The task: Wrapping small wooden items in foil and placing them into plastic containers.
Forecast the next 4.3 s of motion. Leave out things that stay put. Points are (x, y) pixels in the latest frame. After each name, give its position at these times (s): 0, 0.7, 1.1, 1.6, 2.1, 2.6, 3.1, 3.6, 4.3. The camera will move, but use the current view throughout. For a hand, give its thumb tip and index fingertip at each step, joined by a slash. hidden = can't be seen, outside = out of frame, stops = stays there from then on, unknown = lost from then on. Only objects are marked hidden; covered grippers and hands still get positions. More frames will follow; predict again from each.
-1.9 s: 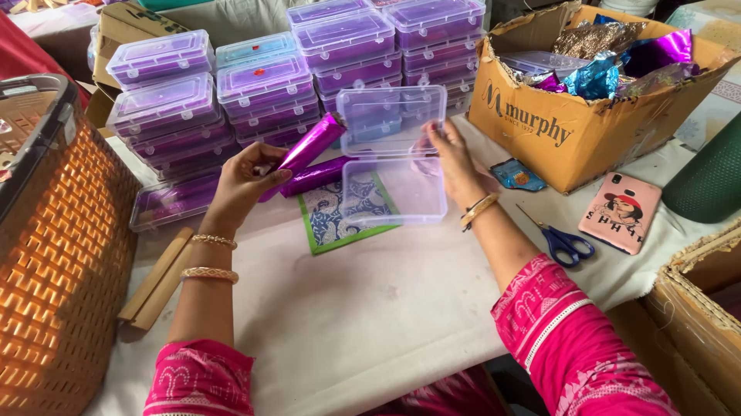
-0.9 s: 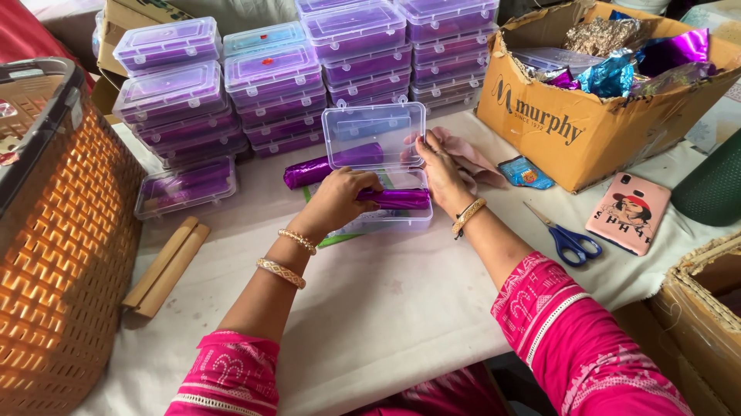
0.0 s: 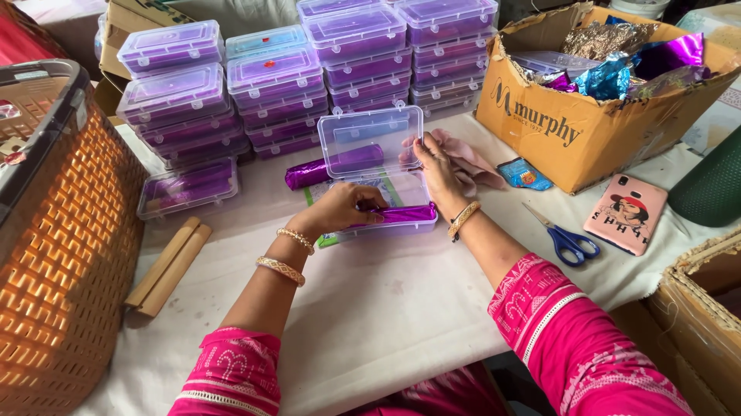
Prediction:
purple foil-wrapped stick: (335, 166) (335, 166) (335, 166) (342, 160) (349, 160) (347, 162) (344, 169) (342, 170) (318, 167)
left hand: (382, 223)/(385, 208) (352, 225)/(353, 212) (348, 208)/(350, 203) (315, 175)/(308, 150) (336, 181)/(324, 159) (337, 181)/(323, 171) (328, 167)/(310, 169) (326, 169)/(310, 172) (311, 181)/(295, 164)
right hand: (415, 141)/(407, 145) (409, 198)/(422, 202) (404, 169)/(416, 174) (405, 171)/(415, 158) (414, 169)/(421, 158) (414, 166)/(420, 159) (416, 164)/(421, 162) (418, 160)/(424, 160) (422, 152)/(422, 152)

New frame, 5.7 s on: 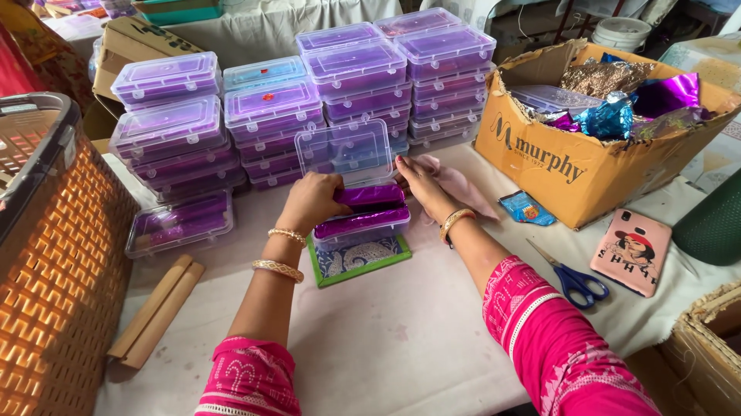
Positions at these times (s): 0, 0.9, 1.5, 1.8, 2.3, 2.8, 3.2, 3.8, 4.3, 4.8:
clear plastic hinged box: (353, 188) (353, 186) (351, 186) (349, 187) (356, 209) (358, 208) (360, 206) (195, 202) (192, 212) (179, 203)
pale pink cloth: (456, 185) (456, 185) (456, 185) (456, 185) (456, 185) (456, 185) (456, 185) (456, 185) (456, 185) (441, 182)
left hand: (351, 211)/(339, 194) (350, 210)/(339, 193) (347, 205)/(340, 191) (314, 157)/(298, 164) (333, 208)/(318, 201) (344, 217)/(327, 181) (352, 247)/(358, 175) (192, 243)/(191, 183) (221, 210)/(226, 151) (397, 232)/(397, 198)
right hand: (399, 160)/(393, 163) (396, 187)/(388, 170) (389, 182)/(388, 170) (395, 164)/(387, 161) (389, 202)/(385, 187) (402, 238)/(372, 181) (390, 232)/(364, 179) (380, 217)/(370, 180) (391, 203)/(392, 195) (448, 195)/(453, 169)

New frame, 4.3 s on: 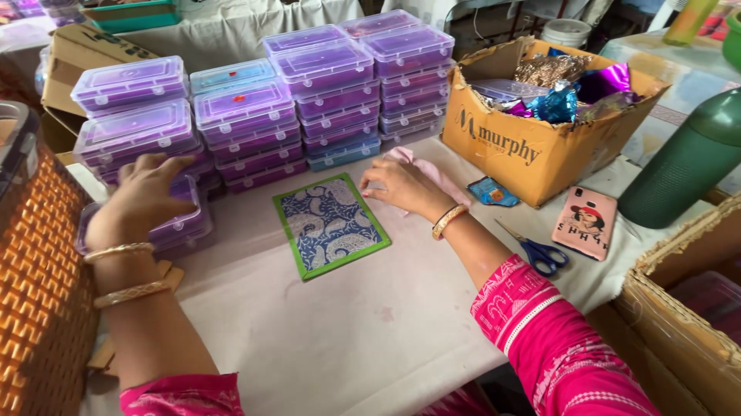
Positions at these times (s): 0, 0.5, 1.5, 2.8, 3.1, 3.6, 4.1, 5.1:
clear plastic hinged box: (162, 220) (148, 213) stops
slotted wooden piece: (161, 269) (161, 269) (161, 269) (199, 240) (255, 219) (328, 206) (323, 214) (314, 226)
slotted wooden piece: (171, 281) (171, 281) (171, 281) (202, 316) (262, 269) (254, 278) (254, 278) (255, 286)
pale pink cloth: (426, 173) (415, 174) (421, 161) (371, 189) (371, 181) (349, 156) (260, 198) (297, 189)
left hand: (193, 216)/(194, 156) (373, 226)/(370, 194) (376, 217)/(375, 198) (206, 293)/(197, 248) (250, 266)/(258, 221) (326, 225)/(319, 211) (323, 244)/(312, 217) (237, 293)/(247, 254)
right hand: (364, 199)/(365, 190) (419, 187)/(422, 163) (421, 193)/(417, 155) (386, 213)/(381, 199) (383, 214)/(380, 202) (378, 196)/(379, 180) (327, 240)/(318, 225) (350, 227)/(340, 213)

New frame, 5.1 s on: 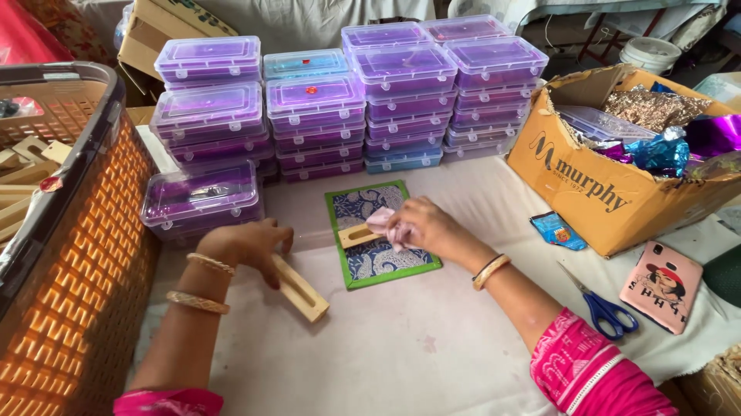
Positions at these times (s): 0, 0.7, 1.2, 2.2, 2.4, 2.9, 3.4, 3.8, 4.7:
slotted wooden piece: (361, 235) (402, 211) (397, 212) (386, 214) (382, 217) (392, 214) (381, 222) (391, 214) (394, 209)
slotted wooden piece: (292, 285) hidden hidden (385, 245) (397, 240) (391, 240) (384, 240) (373, 254) (373, 254)
pale pink cloth: (390, 226) (384, 235) (382, 222) (391, 231) (423, 221) (418, 253) (423, 239) (392, 235) (415, 237)
left hand: (272, 289)/(287, 249) (377, 247)/(370, 228) (380, 262)/(371, 233) (378, 258)/(376, 234) (374, 257)/(373, 242) (387, 254)/(397, 225) (372, 240)/(377, 217) (361, 236)/(356, 218) (358, 235)/(364, 218)
right hand: (399, 242)/(391, 227) (376, 242)/(375, 223) (382, 238)/(384, 222) (394, 257)/(382, 224) (421, 232)/(418, 222) (393, 246)/(388, 210) (423, 232)/(411, 211) (402, 250)/(393, 236) (534, 227)/(538, 212)

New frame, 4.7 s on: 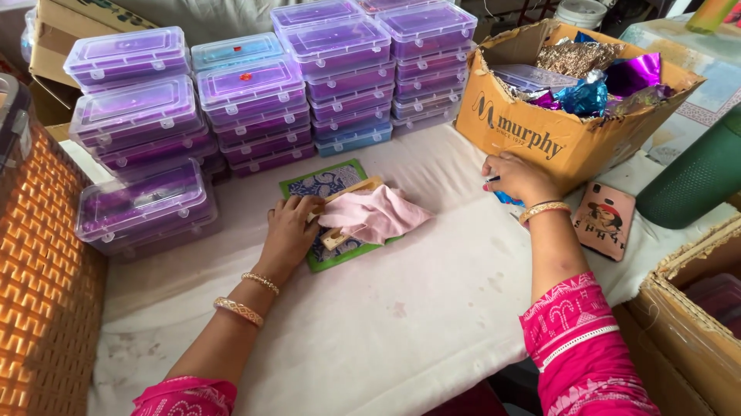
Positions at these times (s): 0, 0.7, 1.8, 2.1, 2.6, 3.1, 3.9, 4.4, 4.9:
small blue packet: (506, 194) (503, 189) (500, 190) (509, 194) (509, 190) (500, 180) (500, 190) (493, 175) (492, 173)
right hand: (487, 188)/(488, 173) (485, 181)/(488, 175) (493, 196)/(493, 175) (499, 196)/(492, 180) (497, 179)/(497, 177) (495, 169)/(491, 168) (503, 186)/(493, 175) (502, 170)/(494, 161) (499, 150)/(491, 143)

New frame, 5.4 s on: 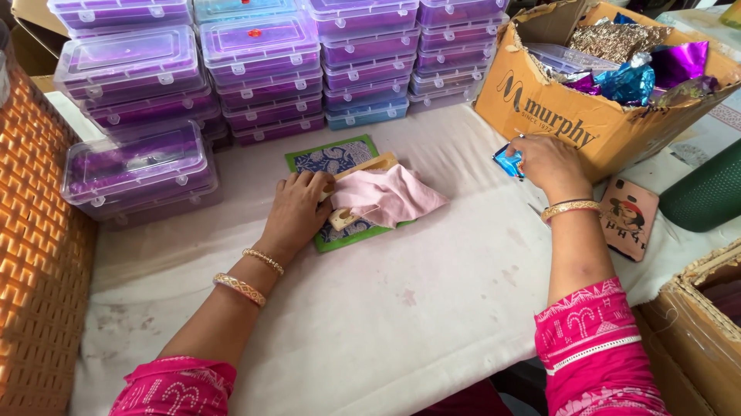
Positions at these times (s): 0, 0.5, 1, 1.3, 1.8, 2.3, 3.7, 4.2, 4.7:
slotted wooden piece: (362, 168) (361, 168) (363, 169) (363, 168) (363, 170) (358, 173) (356, 173) (355, 176) (352, 183)
pale pink cloth: (388, 195) (388, 195) (388, 195) (388, 195) (388, 195) (388, 195) (388, 195) (361, 202) (405, 187)
right hand: (525, 159)/(513, 153) (523, 169)/(521, 161) (517, 169)/(518, 166) (520, 170)/(520, 168) (525, 184)/(522, 179) (517, 183)/(516, 169) outside/(466, 367) (356, 228)/(338, 197) (387, 181)/(380, 174)

